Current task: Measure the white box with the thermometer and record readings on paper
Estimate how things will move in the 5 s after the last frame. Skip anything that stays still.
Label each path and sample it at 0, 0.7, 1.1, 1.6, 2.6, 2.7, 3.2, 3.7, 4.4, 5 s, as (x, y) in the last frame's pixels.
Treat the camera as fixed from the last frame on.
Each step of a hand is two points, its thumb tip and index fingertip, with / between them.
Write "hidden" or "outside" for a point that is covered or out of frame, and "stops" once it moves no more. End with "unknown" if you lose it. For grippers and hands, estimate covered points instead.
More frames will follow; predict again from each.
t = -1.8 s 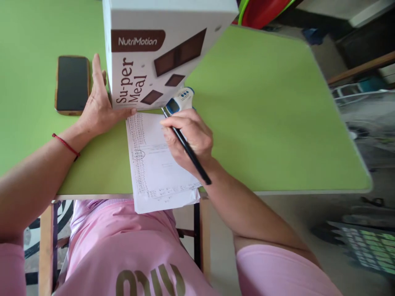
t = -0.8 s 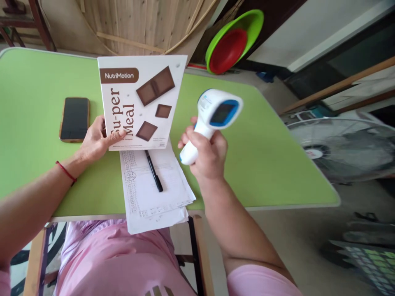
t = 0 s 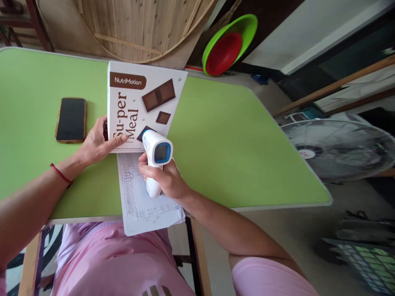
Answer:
white NutriMotion Super Meal box: (143, 104) (143, 104) (144, 105) (144, 105) (131, 95) (135, 97) (137, 101) (137, 109) stops
white and blue infrared thermometer: (156, 159) (156, 159) (155, 159) (171, 148) (170, 135) (168, 137) (166, 142) (168, 147) stops
black pen: (151, 170) (151, 170) (151, 170) (151, 170) (151, 170) (151, 170) (151, 170) (162, 168) (176, 173) (172, 176)
left hand: (128, 141)/(120, 123) (128, 141)/(119, 126) (128, 142)/(119, 125) (129, 142)/(121, 125) (120, 132)/(105, 107) (121, 133)/(107, 107) (125, 143)/(110, 110) (125, 162)/(111, 109) (128, 162)/(112, 104) (129, 163)/(111, 106)
right hand: (139, 168)/(140, 164) (137, 167)/(144, 170) (138, 168)/(145, 173) (151, 159)/(158, 159) (163, 146)/(170, 138) (162, 147)/(169, 137) (159, 148)/(163, 140) (157, 162)/(155, 147) (139, 171)/(144, 173) (137, 171)/(142, 174)

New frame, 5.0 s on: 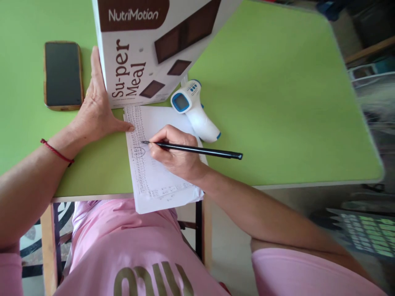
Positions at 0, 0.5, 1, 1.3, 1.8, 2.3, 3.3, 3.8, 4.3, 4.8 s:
white NutriMotion Super Meal box: (153, 46) (153, 46) (153, 46) (153, 46) (153, 46) (153, 46) (153, 46) (153, 46) (159, 29) outside
white and blue infrared thermometer: (194, 109) (194, 109) (194, 109) (194, 109) (194, 109) (194, 109) (194, 109) (194, 109) (194, 109) (189, 103)
black pen: (193, 149) (194, 148) (195, 148) (195, 149) (199, 147) (197, 148) (197, 147) (203, 147) (163, 144) (164, 144)
left hand: (136, 135)/(109, 50) (135, 133)/(109, 48) (130, 132)/(102, 45) (131, 132)/(103, 44) (131, 133)/(103, 45) (130, 131)/(101, 43) (130, 132)/(103, 44) (131, 132)/(103, 44) (130, 103)/(100, 33) (132, 89)/(106, 50)
right hand: (147, 145)/(153, 148) (148, 144)/(155, 148) (151, 144)/(158, 150) (152, 144)/(159, 149) (154, 142)/(161, 149) (154, 143)/(163, 149) (153, 143)/(161, 148) (155, 140)/(161, 145) (161, 125)/(145, 126) (174, 118)/(188, 116)

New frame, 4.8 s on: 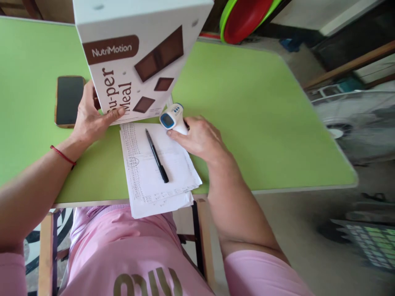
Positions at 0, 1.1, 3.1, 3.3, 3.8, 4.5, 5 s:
white NutriMotion Super Meal box: (137, 62) (145, 78) (124, 52) (129, 61) (138, 73) (144, 77) (144, 77)
white and blue infrared thermometer: (176, 121) (157, 142) (190, 116) (186, 121) (178, 128) (179, 132) (179, 132)
black pen: (157, 155) (157, 155) (157, 155) (157, 155) (157, 155) (164, 150) (187, 154)
left hand: (127, 112)/(108, 84) (130, 117)/(118, 108) (121, 109)/(104, 88) (122, 111)/(105, 90) (128, 129)/(108, 89) (130, 146)/(101, 77) (130, 145)/(102, 76)
right hand: (166, 133)/(178, 131) (139, 151)/(141, 150) (174, 125)/(182, 125) (171, 131)/(184, 131) (168, 136)/(181, 132) (158, 147)/(152, 135) (147, 154)/(146, 153)

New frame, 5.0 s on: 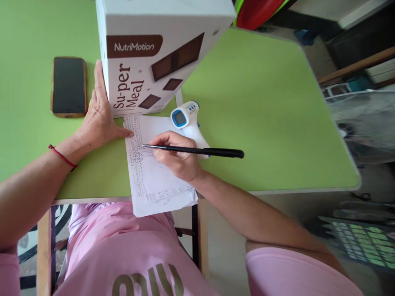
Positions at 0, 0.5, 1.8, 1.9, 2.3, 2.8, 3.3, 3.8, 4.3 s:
black pen: (194, 150) (188, 156) (189, 157) (189, 156) (188, 158) (191, 155) (194, 152) (190, 154) (199, 152)
right hand: (152, 149)/(150, 148) (147, 153)/(153, 157) (148, 153)/(157, 158) (149, 152)/(157, 158) (148, 152)/(158, 157) (152, 150)/(160, 156) (154, 149)/(161, 156) (152, 149)/(159, 157) (156, 145)/(160, 151)

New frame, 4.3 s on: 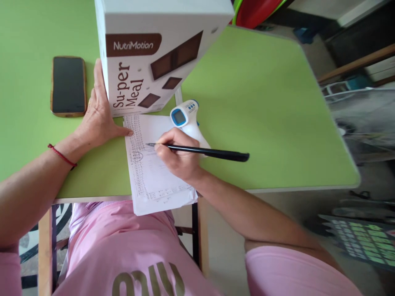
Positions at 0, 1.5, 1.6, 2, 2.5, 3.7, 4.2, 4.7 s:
white NutriMotion Super Meal box: (154, 57) (149, 61) (149, 60) (147, 62) (145, 61) (140, 63) (146, 69) (140, 49)
white and blue infrared thermometer: (189, 123) (217, 114) (186, 129) (164, 135) (168, 134) (205, 113) (208, 107) (186, 123)
black pen: (199, 150) (162, 154) stops
left hand: (130, 136)/(106, 57) (130, 103)/(119, 91) (131, 105)/(120, 90) (132, 116)/(120, 91) (132, 117)/(120, 92) (132, 113)/(116, 89) (134, 116)/(115, 88) (127, 107)/(110, 71)
right hand: (156, 144)/(160, 150) (200, 120)/(189, 114) (171, 138)/(161, 128) (148, 146)/(149, 139) (149, 142)/(148, 139) (182, 119)/(187, 122) (188, 121)/(195, 122) (174, 132)/(189, 132)

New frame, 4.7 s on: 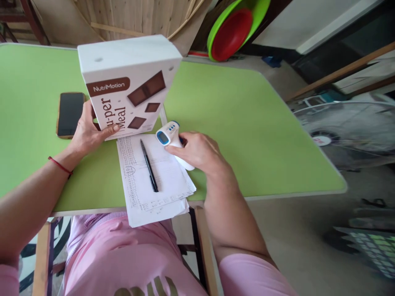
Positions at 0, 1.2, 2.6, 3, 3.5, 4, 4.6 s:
white NutriMotion Super Meal box: (128, 89) (134, 101) stops
black pen: (149, 166) (178, 162) (177, 167) (177, 167) (178, 169) (181, 164) (182, 165)
left hand: (120, 130)/(106, 104) (128, 160)/(107, 98) (126, 156)/(109, 96) stops
right hand: (164, 148)/(177, 148) (154, 150)/(144, 157) (142, 166)/(150, 171) (142, 166)/(151, 171) (144, 165)/(152, 171) stops

